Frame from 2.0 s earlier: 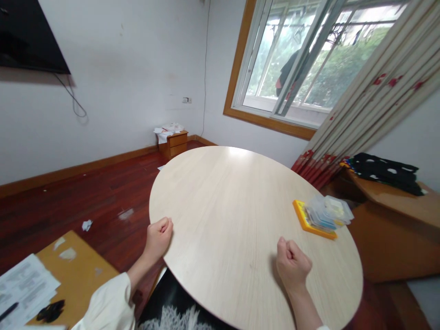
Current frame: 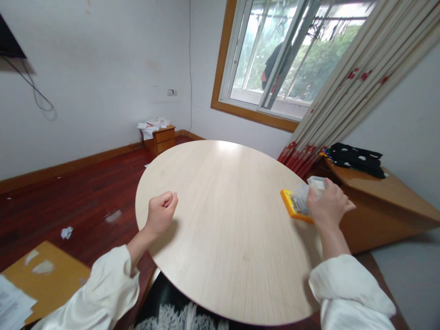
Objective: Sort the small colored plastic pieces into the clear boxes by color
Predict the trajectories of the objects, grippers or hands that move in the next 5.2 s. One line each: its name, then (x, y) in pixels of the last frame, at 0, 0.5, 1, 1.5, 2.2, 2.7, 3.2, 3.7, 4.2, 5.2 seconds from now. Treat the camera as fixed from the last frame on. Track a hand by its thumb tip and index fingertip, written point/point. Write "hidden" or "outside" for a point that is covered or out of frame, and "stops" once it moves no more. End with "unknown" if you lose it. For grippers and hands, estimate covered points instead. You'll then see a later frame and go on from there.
small clear plastic box: (317, 187) (245, 184) (233, 186) (231, 186) stops
left hand: (176, 194)/(163, 207) (224, 179)/(213, 181) (232, 185)/(234, 186) (232, 186)/(231, 185) (233, 187)/(228, 185) (234, 188)/(228, 186) (234, 188)/(231, 186) (230, 184)/(232, 185) (224, 179)/(226, 177) (219, 184)/(223, 177)
right hand: (309, 188)/(322, 178) (242, 185)/(247, 175) (231, 189)/(232, 181) (231, 189)/(230, 182) (232, 190)/(229, 182) (232, 190)/(229, 182) (238, 188)/(234, 184) (238, 189)/(235, 185) (237, 191)/(235, 186) (238, 194)/(236, 187)

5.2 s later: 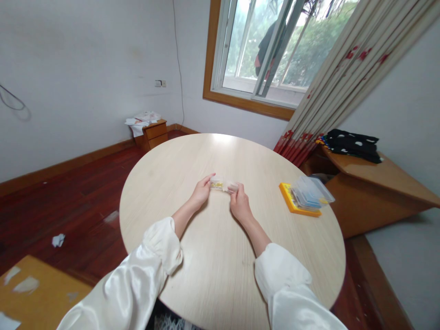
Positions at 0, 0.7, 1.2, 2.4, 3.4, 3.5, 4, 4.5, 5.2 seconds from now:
pale yellow plastic pieces: (219, 185) (219, 193) stops
left hand: (212, 182)/(217, 175) (214, 188)/(220, 176) (215, 187)/(221, 176) (221, 182)/(221, 180) (220, 179)/(221, 183) stops
right hand: (233, 193)/(231, 185) (237, 196)/(231, 188) (239, 196)/(232, 186) (235, 189)/(240, 177) (232, 187)/(229, 191) (232, 187)/(229, 191) (233, 188)/(229, 187) (236, 187)/(231, 193) (232, 187)/(231, 193)

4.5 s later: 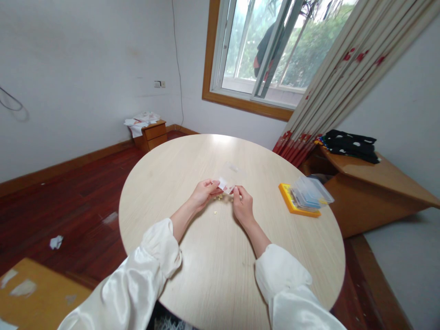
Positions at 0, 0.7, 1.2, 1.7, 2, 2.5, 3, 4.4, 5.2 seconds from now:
small clear plastic box: (227, 182) (225, 179) (224, 179) (241, 178) (247, 181) stops
clear hinged plastic box: (314, 192) (314, 192) (314, 192) (314, 192) (314, 192) (314, 192) (314, 192) (312, 191) (230, 185)
left hand: (221, 182)/(220, 186) (220, 179)/(220, 187) (220, 179)/(218, 187) (208, 172)/(209, 184) (205, 175)/(208, 182) (214, 183)/(216, 187) (216, 180)/(217, 186) (212, 187)/(210, 187) (227, 189)/(227, 184)
right hand: (236, 188)/(231, 193) (231, 188)/(230, 194) (224, 192)/(224, 190) (243, 187)/(241, 188) (249, 188)/(247, 190) (248, 190)/(246, 189) (247, 190)/(246, 188) (303, 191)/(315, 189) (233, 190)/(235, 182)

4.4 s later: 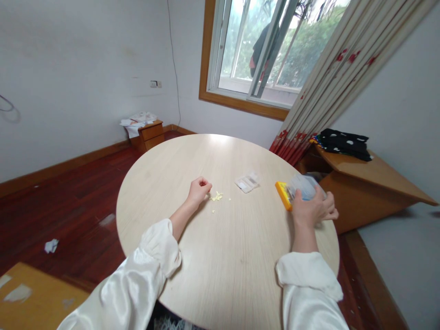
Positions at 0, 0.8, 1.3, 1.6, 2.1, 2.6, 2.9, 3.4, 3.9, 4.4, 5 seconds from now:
clear hinged plastic box: (307, 189) (228, 184) (224, 186) (222, 186) (222, 185) (226, 186) (227, 186) (226, 179) (223, 182) stops
bright yellow plastic pieces: hidden hidden hidden (220, 197) (221, 192) (223, 188) (224, 186) (226, 182) (218, 188) (214, 193) (211, 196)
left hand: (210, 186)/(208, 187) (225, 188)/(225, 183) (225, 190)/(221, 180) (227, 191)/(221, 179) (227, 191)/(221, 179) (228, 193)/(226, 179) (226, 190)/(225, 176) (215, 183)/(217, 174) (210, 184)/(214, 176) stops
right hand: (299, 189)/(310, 187) (231, 189)/(233, 181) (226, 192)/(227, 185) (227, 192)/(224, 183) (227, 194)/(223, 183) (238, 188)/(232, 184) (240, 187)/(234, 182) (244, 187)/(238, 181) (243, 189)/(236, 186) (238, 193)/(230, 191) (239, 192)/(233, 184)

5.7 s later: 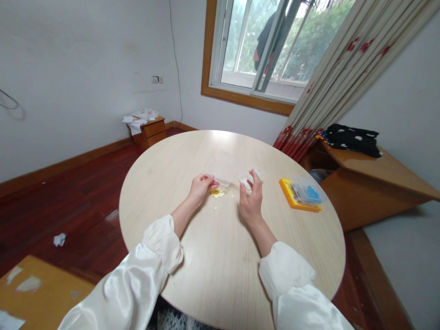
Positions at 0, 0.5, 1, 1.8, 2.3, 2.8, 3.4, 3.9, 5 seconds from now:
clear hinged plastic box: (220, 177) (213, 172) (207, 171) (218, 174) stops
clear hinged plastic box: (308, 192) (308, 192) (308, 192) (308, 192) (309, 188) (309, 182) (225, 184) (222, 183) (229, 181)
blue plastic pieces: (312, 192) (312, 192) (312, 192) (312, 192) (311, 188) (310, 185) (227, 184) (222, 184) (226, 181)
left hand: (217, 175)/(213, 179) (208, 175)/(206, 179) (203, 176)/(195, 173) (205, 180)/(206, 175) (204, 178)/(208, 176) (206, 176)/(209, 175) (226, 185)/(225, 180) (228, 188)/(222, 179) (225, 184)/(225, 174)
right hand: (243, 185)/(249, 170) (234, 190)/(229, 180) (232, 193)/(228, 181) (232, 194)/(229, 182) (286, 184)/(293, 176) (296, 181)/(312, 179) (226, 189)/(227, 179) (228, 190)/(223, 181) (244, 184)/(238, 179)

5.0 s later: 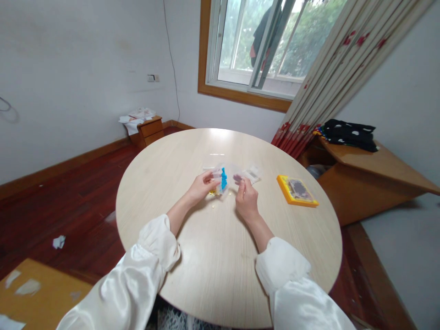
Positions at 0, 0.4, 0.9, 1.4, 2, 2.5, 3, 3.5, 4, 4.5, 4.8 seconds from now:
clear hinged plastic box: (225, 179) (226, 177) (225, 177) (225, 179) (225, 179) (225, 179) (215, 168) (188, 166) (188, 168) (191, 167) (191, 166)
blue plastic pieces: (223, 179) (222, 182) (222, 183) (219, 189) (219, 194) stops
left hand: (223, 182)/(223, 172) (214, 179)/(216, 172) (213, 183)/(215, 175) (211, 184)/(215, 176) (213, 184)/(216, 177) (213, 183)/(215, 176) (211, 176)/(208, 170) (189, 171)/(184, 171) (188, 175)/(176, 167) (189, 176)/(178, 164) (190, 174)/(179, 166)
right hand: (242, 182)/(235, 177) (245, 182)/(238, 176) (246, 182)/(239, 178) (249, 181)/(241, 181) (251, 182)/(243, 183) (251, 182)/(243, 183) (246, 181)/(243, 171) (247, 181)/(243, 172) (246, 181)/(241, 173) (246, 181)/(242, 173) (266, 180)/(266, 170)

